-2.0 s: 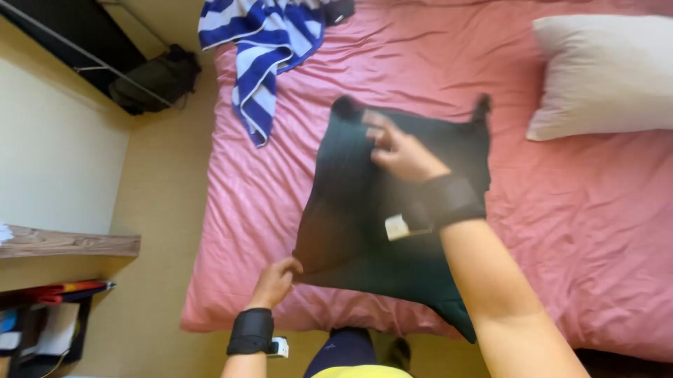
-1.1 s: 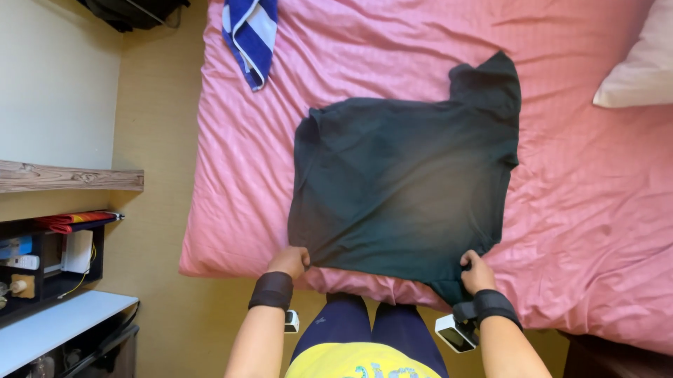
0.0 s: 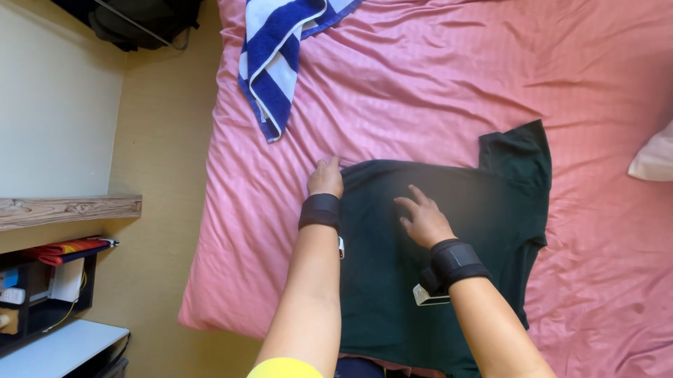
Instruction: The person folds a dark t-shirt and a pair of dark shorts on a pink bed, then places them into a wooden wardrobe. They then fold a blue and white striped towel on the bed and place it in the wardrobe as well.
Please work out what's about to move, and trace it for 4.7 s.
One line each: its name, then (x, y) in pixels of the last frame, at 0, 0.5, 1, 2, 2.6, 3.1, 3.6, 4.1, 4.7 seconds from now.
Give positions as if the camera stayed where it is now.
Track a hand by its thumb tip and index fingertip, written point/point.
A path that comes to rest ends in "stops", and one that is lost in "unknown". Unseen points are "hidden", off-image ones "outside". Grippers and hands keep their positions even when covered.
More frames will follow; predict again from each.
dark green t-shirt: (426, 257) (415, 254) (406, 250) (411, 251) (403, 259) (453, 219) (551, 145) (433, 264) (417, 288)
left hand: (333, 169)/(336, 158) (347, 175)/(338, 160) (321, 148)/(319, 135) (328, 181)/(310, 182) (323, 194)/(313, 186) (331, 133)/(338, 134) (329, 121)/(333, 116) (302, 285)/(313, 278) (336, 311)/(340, 305)
right hand: (403, 220)/(396, 199) (407, 182)/(404, 161) (417, 167)/(422, 165) (428, 181)/(433, 170) (526, 227)/(550, 225) (670, 200)/outside outside outside/(539, 375) outside

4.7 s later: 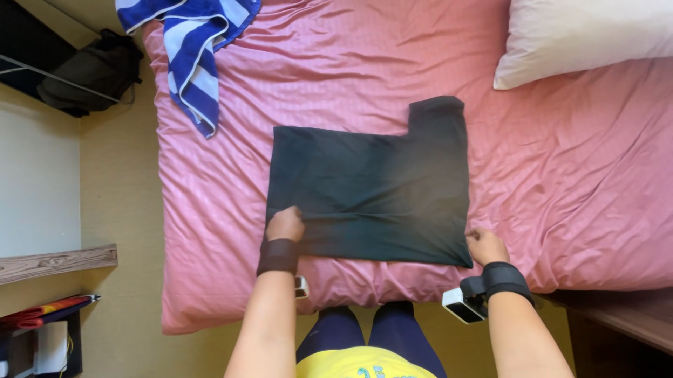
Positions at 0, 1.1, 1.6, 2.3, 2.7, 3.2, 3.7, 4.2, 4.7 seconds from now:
dark green t-shirt: (373, 197) (386, 180) (377, 189) (386, 174) (387, 166) (394, 183) (386, 201) (385, 191) (406, 197)
left hand: (295, 216)/(299, 213) (432, 185)/(431, 180) (421, 227)/(416, 232) (349, 139)/(349, 132) (322, 123)/(323, 115) (310, 160)/(314, 154) (296, 192)/(302, 191) (425, 203)/(416, 191) (456, 188)/(458, 175)
right hand: (470, 238)/(468, 234) (470, 180)/(468, 173) (474, 247)/(471, 249) (447, 108)/(443, 93) (443, 108)/(440, 84) (472, 175)/(468, 163) (472, 241)/(460, 225) (472, 227)/(463, 217) (497, 184)/(499, 166)

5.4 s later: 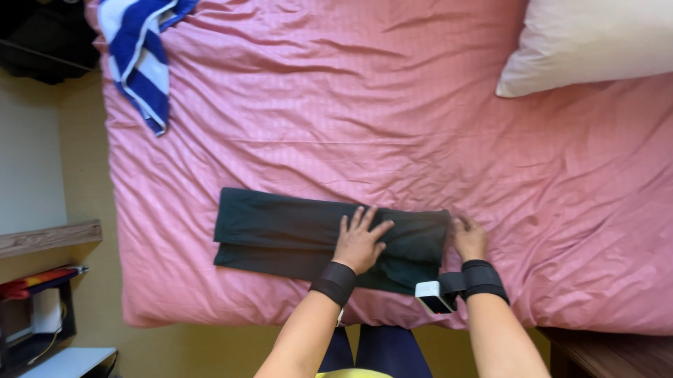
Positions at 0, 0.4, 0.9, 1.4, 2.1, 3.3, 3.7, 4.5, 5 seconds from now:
dark green t-shirt: (328, 239) (328, 237) (328, 242) (348, 252) (347, 250) (339, 245) (370, 242) (367, 246) (366, 252)
left hand: (382, 245)/(391, 221) (244, 221)/(214, 206) (267, 232)/(263, 216) (307, 274)/(322, 256) (292, 255)/(297, 239) (292, 239)/(290, 234) (350, 287)/(354, 274) (349, 282)/(359, 257) (346, 275)/(352, 269)
right hand: (457, 220)/(459, 214) (415, 225)/(423, 220) (347, 238)/(355, 230) (363, 263)/(372, 241) (383, 281)/(390, 244) (338, 252)/(349, 230) (368, 245)/(363, 250) (384, 253)/(389, 240) (390, 257)/(386, 235)

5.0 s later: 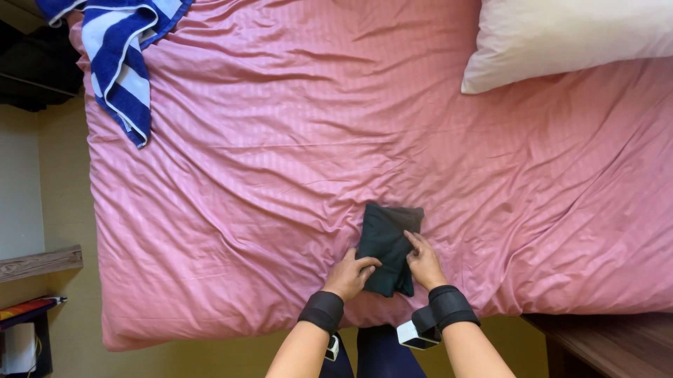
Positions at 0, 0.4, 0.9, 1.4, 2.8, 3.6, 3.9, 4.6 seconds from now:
dark green t-shirt: (390, 247) (397, 257) (467, 228) (466, 234) outside hidden hidden hidden
left hand: (375, 271)/(380, 264) (378, 261)/(368, 239) (390, 239)/(402, 233) (367, 221)/(355, 216) (379, 242)/(371, 225) outside outside outside
right hand: (413, 250)/(406, 228) (401, 229)/(403, 225) (434, 228)/(442, 207) (427, 236)/(434, 232) (435, 260)/(452, 255) outside outside outside

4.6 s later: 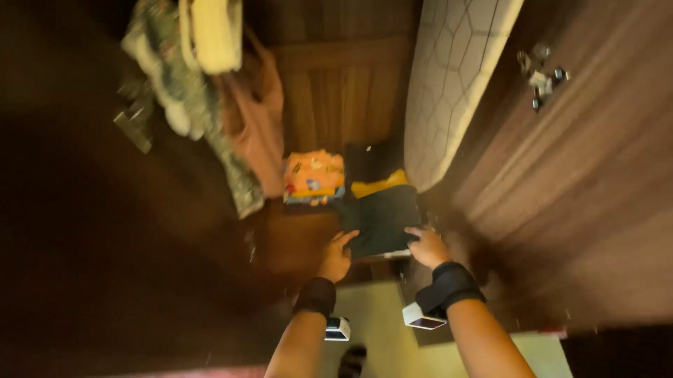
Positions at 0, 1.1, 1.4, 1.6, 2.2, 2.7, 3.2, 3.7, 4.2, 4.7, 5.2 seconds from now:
dark green t-shirt: (381, 220) (337, 140) (369, 103) (369, 103) hidden hidden hidden hidden hidden hidden hidden
left hand: (347, 250)/(357, 230) (339, 245)/(338, 227) (332, 257)/(339, 249) (312, 274)/(316, 270) outside outside outside outside outside outside outside
right hand: (415, 245)/(406, 230) (384, 237)/(381, 205) (387, 250)/(375, 247) (398, 257)/(391, 256) (295, 276)/(298, 266) (194, 376)/(188, 355) outside outside outside outside outside

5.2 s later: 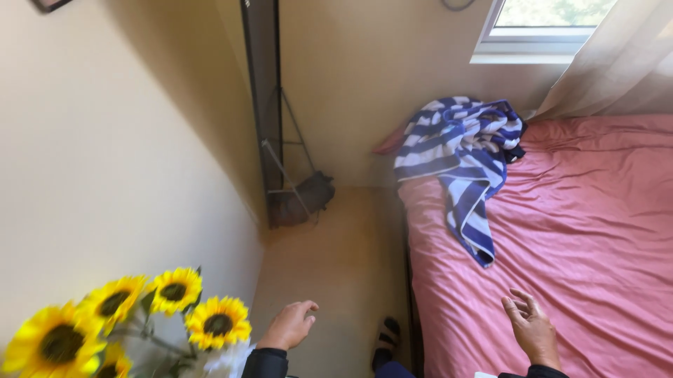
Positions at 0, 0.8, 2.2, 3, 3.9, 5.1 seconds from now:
blue and white striped towel: (461, 149) (461, 149) (451, 159) (450, 165) (472, 179) (467, 203)
dark navy shorts: (516, 147) (516, 147) (516, 147) (516, 147) (516, 147) (484, 145)
left hand: (313, 316)/(314, 307) (370, 177)/(369, 160) (420, 142)/(423, 136) (432, 140)/(436, 131) (466, 135)/(468, 134) (468, 161)/(463, 162)
right hand: (504, 297)/(514, 289) (447, 184)/(466, 170) (457, 147)/(461, 121) (454, 157)/(460, 138) (482, 186)/(487, 175) (461, 200)/(477, 191)

